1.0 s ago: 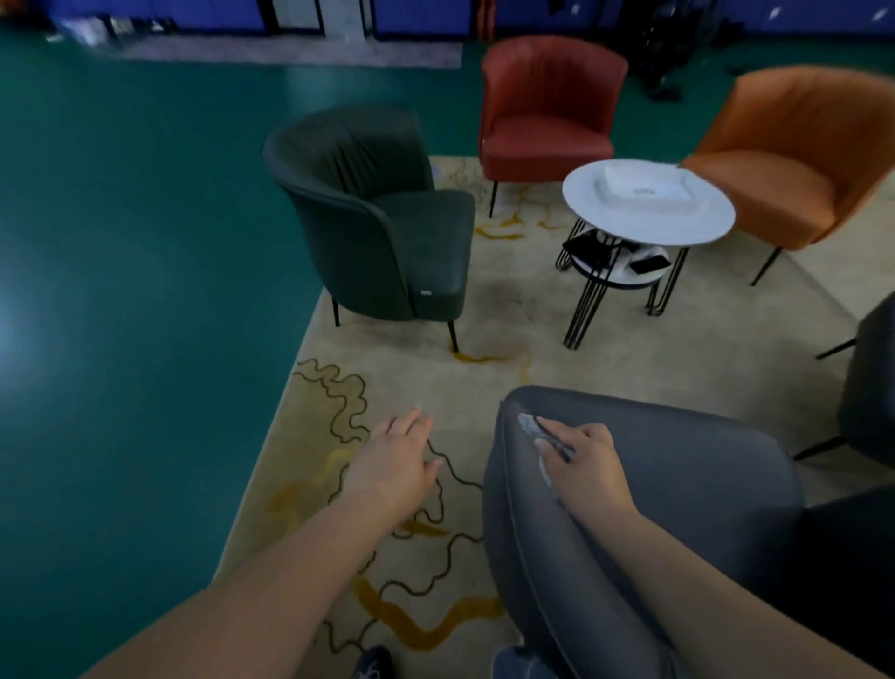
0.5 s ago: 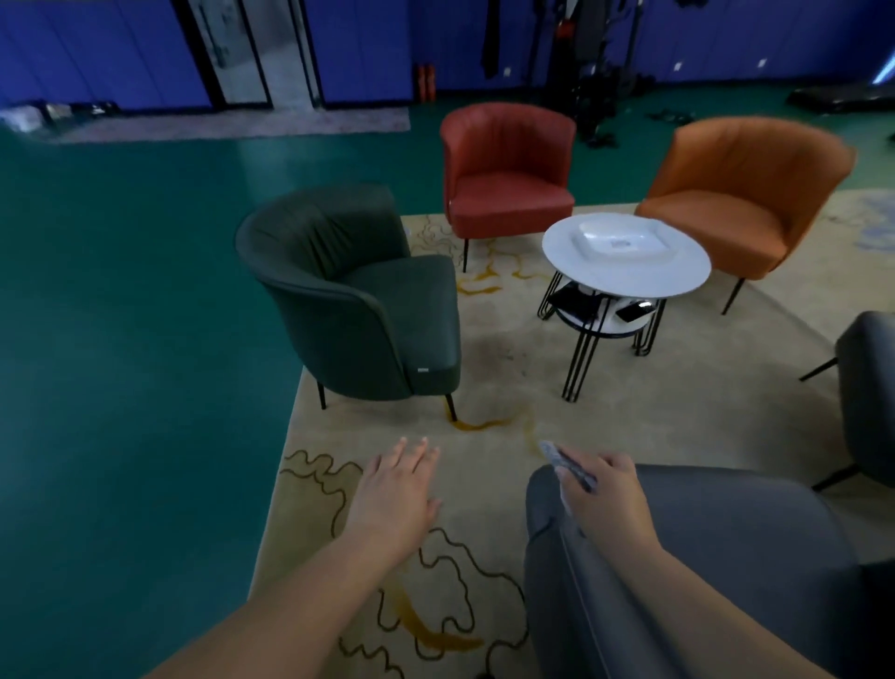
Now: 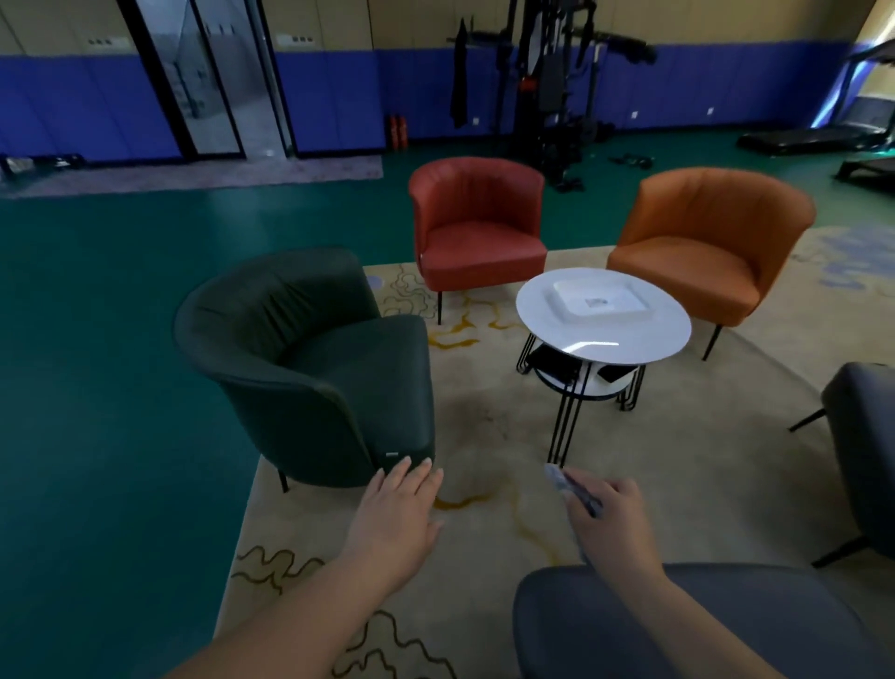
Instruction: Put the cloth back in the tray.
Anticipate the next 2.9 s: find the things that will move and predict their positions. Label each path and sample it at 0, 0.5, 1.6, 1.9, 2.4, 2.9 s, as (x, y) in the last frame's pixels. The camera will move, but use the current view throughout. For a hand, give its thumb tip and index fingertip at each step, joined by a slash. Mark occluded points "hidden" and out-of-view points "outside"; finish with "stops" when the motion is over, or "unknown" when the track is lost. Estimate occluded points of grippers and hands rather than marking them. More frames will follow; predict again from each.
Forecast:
small gray cloth: (572, 490) (605, 439) (647, 313) (651, 288) (645, 261) (641, 268)
left hand: (445, 508)/(442, 453) (478, 427)/(480, 389) (553, 302)/(555, 282) (566, 284)/(567, 268) (577, 267)/(577, 256) (594, 279)/(585, 271)
right hand: (568, 493)/(565, 472) (600, 432)/(600, 424) (644, 308)/(649, 303) (648, 286)/(650, 281) (642, 259)/(643, 252) (636, 267)/(640, 260)

